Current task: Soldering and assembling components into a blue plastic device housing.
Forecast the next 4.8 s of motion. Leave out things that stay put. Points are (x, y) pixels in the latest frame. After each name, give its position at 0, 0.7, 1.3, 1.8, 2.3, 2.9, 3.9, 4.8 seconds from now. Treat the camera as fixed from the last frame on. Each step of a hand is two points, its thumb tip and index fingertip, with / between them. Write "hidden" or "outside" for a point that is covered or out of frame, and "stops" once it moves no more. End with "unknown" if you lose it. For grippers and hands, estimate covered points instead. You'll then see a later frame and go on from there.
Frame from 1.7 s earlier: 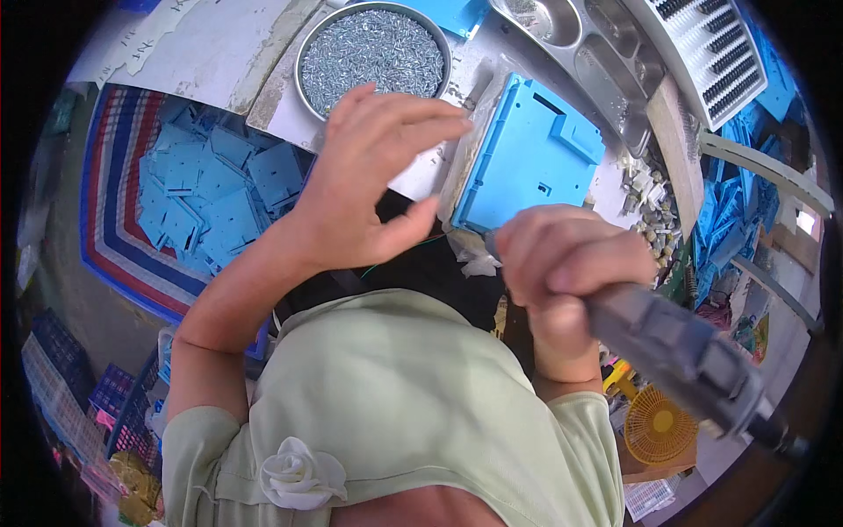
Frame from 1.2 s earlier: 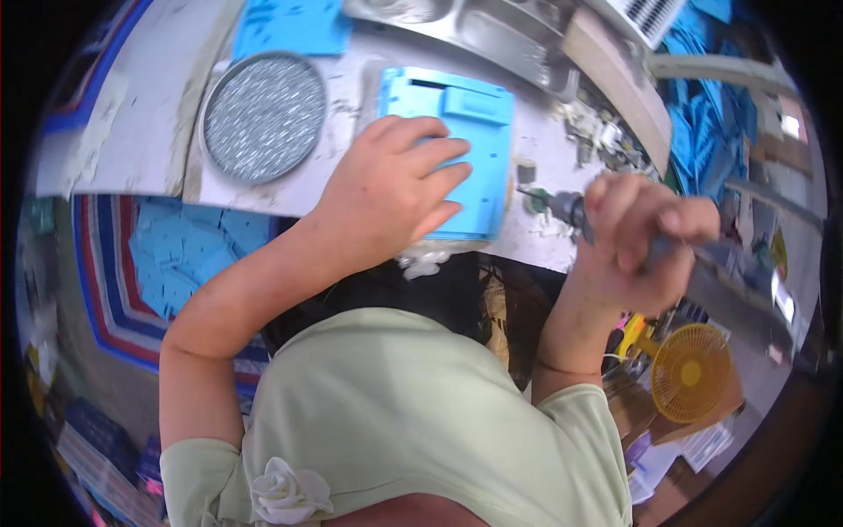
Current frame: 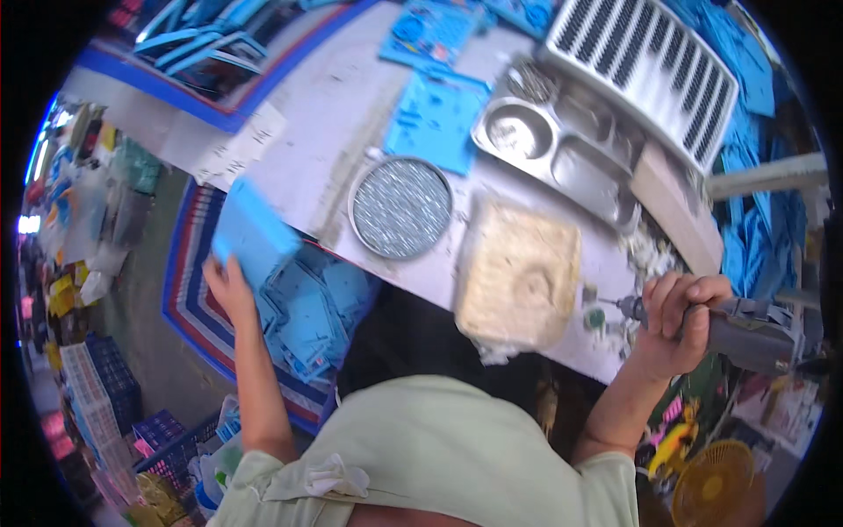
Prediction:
grey electric screwdriver: (731, 327) (711, 248) hidden hidden (708, 138) stops
open blue housing with circuit board: (429, 34) (403, 31) (524, 195) (513, 269) (518, 266) stops
left hand: (238, 261)/(227, 257) (383, 60)/(360, 42) (509, 287)/(551, 262) (476, 336)/(488, 326) (519, 315)/(536, 298) (488, 353)/(496, 345) (443, 325)/(454, 315) (446, 315)/(454, 304)
right hand: (700, 318)/(695, 287) (681, 239)/(684, 185) (571, 212)/(531, 203) (544, 276)/(564, 293) (540, 343)/(560, 344) (532, 332)/(535, 313) (657, 220)/(657, 215) (707, 99)/(713, 90)

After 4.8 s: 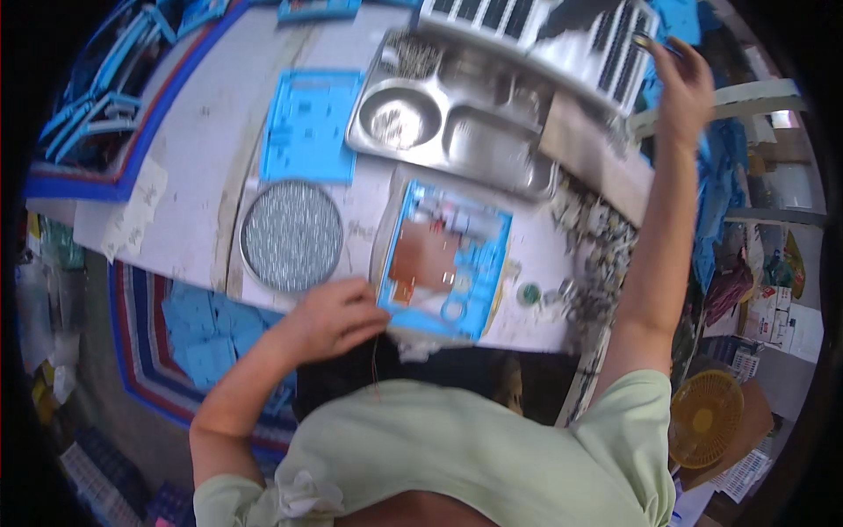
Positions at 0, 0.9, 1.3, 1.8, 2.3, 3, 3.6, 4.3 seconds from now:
small round black speaker: (643, 42) (458, 313) stops
white plastic latch piece: hidden hidden hidden (556, 299) (500, 335) (527, 312) (485, 291) (480, 290)
left hand: (377, 330)/(381, 319) (371, 336)/(380, 325) (440, 163)/(442, 152) (471, 237)/(486, 227) (450, 322)/(462, 321) (476, 269)/(471, 261) (450, 266)/(449, 263) (436, 301)/(464, 292)
right hand: (644, 47)/(650, 37) (526, 275)/(525, 257) (583, 218)/(582, 205) (553, 314)/(567, 286) (498, 340)/(500, 325) (525, 323)/(536, 304) (501, 302)/(498, 283) (501, 300)/(503, 288)

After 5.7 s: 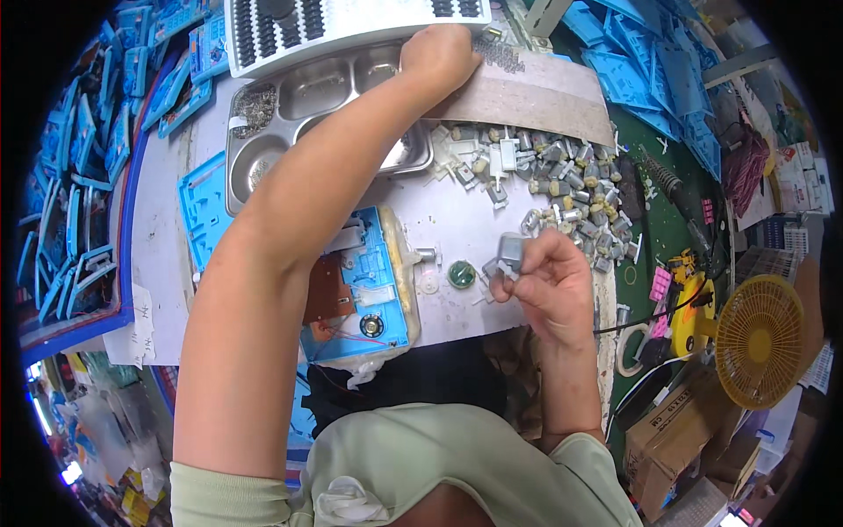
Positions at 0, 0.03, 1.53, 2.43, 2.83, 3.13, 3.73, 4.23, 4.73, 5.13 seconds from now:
small silver motor: (511, 250) (517, 251) (388, 322) (378, 339) (391, 334) (414, 261) (382, 255) hidden hidden hidden
left hand: (474, 59)/(460, 53) (475, 58)/(461, 52) (383, 345)/(368, 317) (371, 346)/(357, 337) (365, 341)/(356, 334) (386, 315)/(383, 277) (303, 286)/(297, 268) (331, 300)/(327, 287) (328, 285)/(313, 264) (339, 274)/(329, 262)
right hand: (514, 288)/(525, 259) (517, 290)/(529, 260) (397, 344)/(374, 298) (394, 353)/(377, 338) (409, 342)/(391, 327) (424, 280)/(423, 250) (394, 264)/(389, 245) (345, 276)/(327, 263) (367, 265)/(356, 260) (365, 269)/(363, 261)

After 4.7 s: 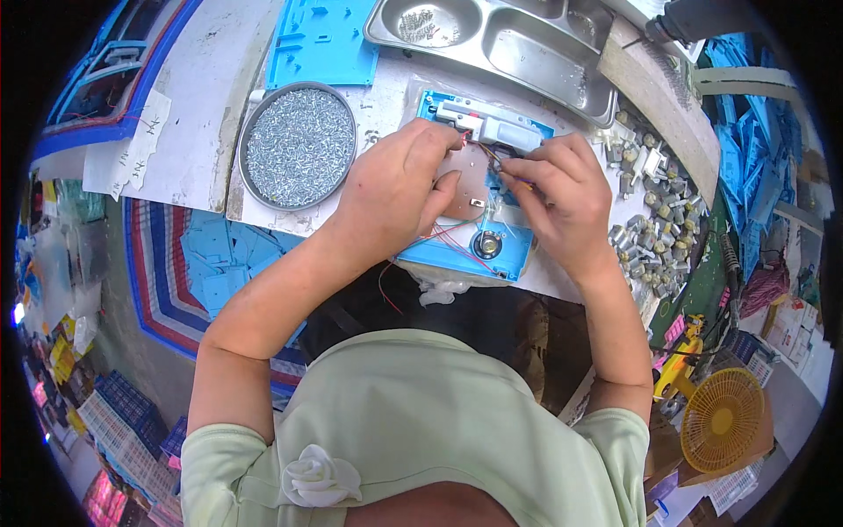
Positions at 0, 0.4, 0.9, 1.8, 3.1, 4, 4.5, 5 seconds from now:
black-handled soldering iron: hidden hidden hidden hidden (612, 287) (585, 276) (592, 275) (597, 266)
left hand: (449, 175)/(459, 144) (478, 170)/(482, 153) (467, 167)/(474, 155) (512, 168)/(526, 161) (497, 190)/(515, 180) (497, 186)/(519, 175) (495, 186)/(521, 177) (499, 178)/(522, 168)
right hand: (508, 178)/(511, 168) (512, 182)/(528, 175) (518, 183)/(535, 177) (551, 181)/(562, 177) (608, 316)/(625, 289) (579, 289)/(595, 269) (587, 290)/(603, 269) (592, 279)/(608, 260)

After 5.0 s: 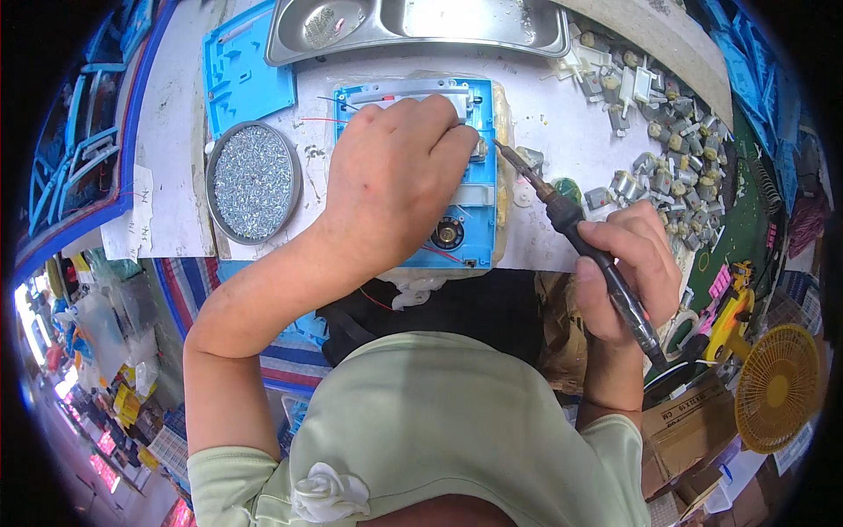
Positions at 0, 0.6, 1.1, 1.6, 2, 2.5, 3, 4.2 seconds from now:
black-handled soldering iron: (580, 233) (567, 227) (563, 240) (562, 237) (569, 237) (572, 236) (591, 229) (433, 70)
left hand: (446, 153)/(464, 136) (448, 155)/(463, 140) (448, 154)/(463, 141) (450, 152)/(462, 141) (453, 151)/(465, 140) (450, 152)/(465, 139) (369, 133)/(380, 102) (409, 137)/(408, 127)
right hand: (579, 250)/(591, 223) (568, 242)/(578, 218) (562, 260)/(573, 233) (560, 255)/(570, 230) (570, 255)/(581, 231) (572, 256)/(582, 230) (590, 251)/(605, 224) (430, 120)/(416, 46)

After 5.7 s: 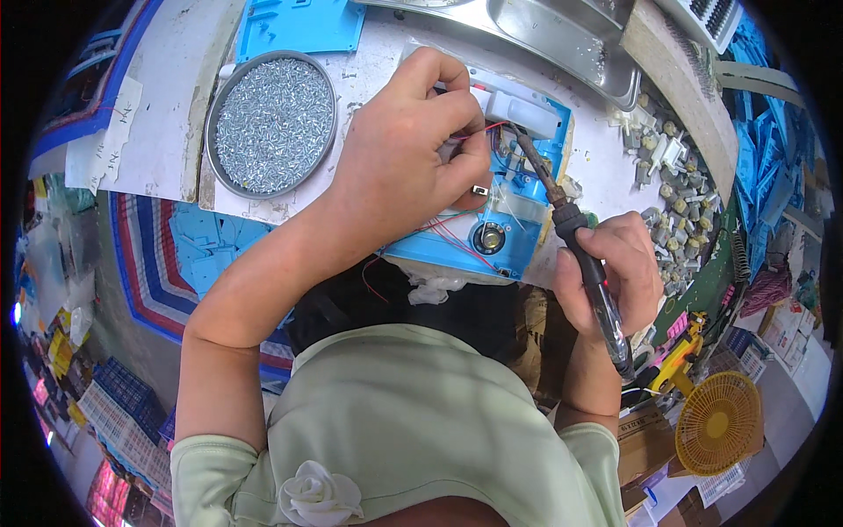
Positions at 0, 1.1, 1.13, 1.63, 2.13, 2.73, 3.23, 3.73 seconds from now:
black-handled soldering iron: (577, 237) (583, 239) (581, 237) (577, 232) (575, 227) (590, 247) (611, 258) (622, 266)
left hand: (471, 140)/(471, 130) (478, 135)/(474, 123) (478, 134)/(475, 123) (481, 133)/(473, 121) (479, 130)/(474, 119) (480, 130)/(473, 119) (481, 147)/(488, 125) (461, 218)/(481, 211)
right hand: (556, 242)/(586, 229) (563, 246)/(590, 231) (562, 244)/(588, 230) (556, 235)/(581, 219) (552, 235)/(581, 214) (568, 255)/(601, 239) (589, 267)/(624, 255) (601, 274)/(637, 264)

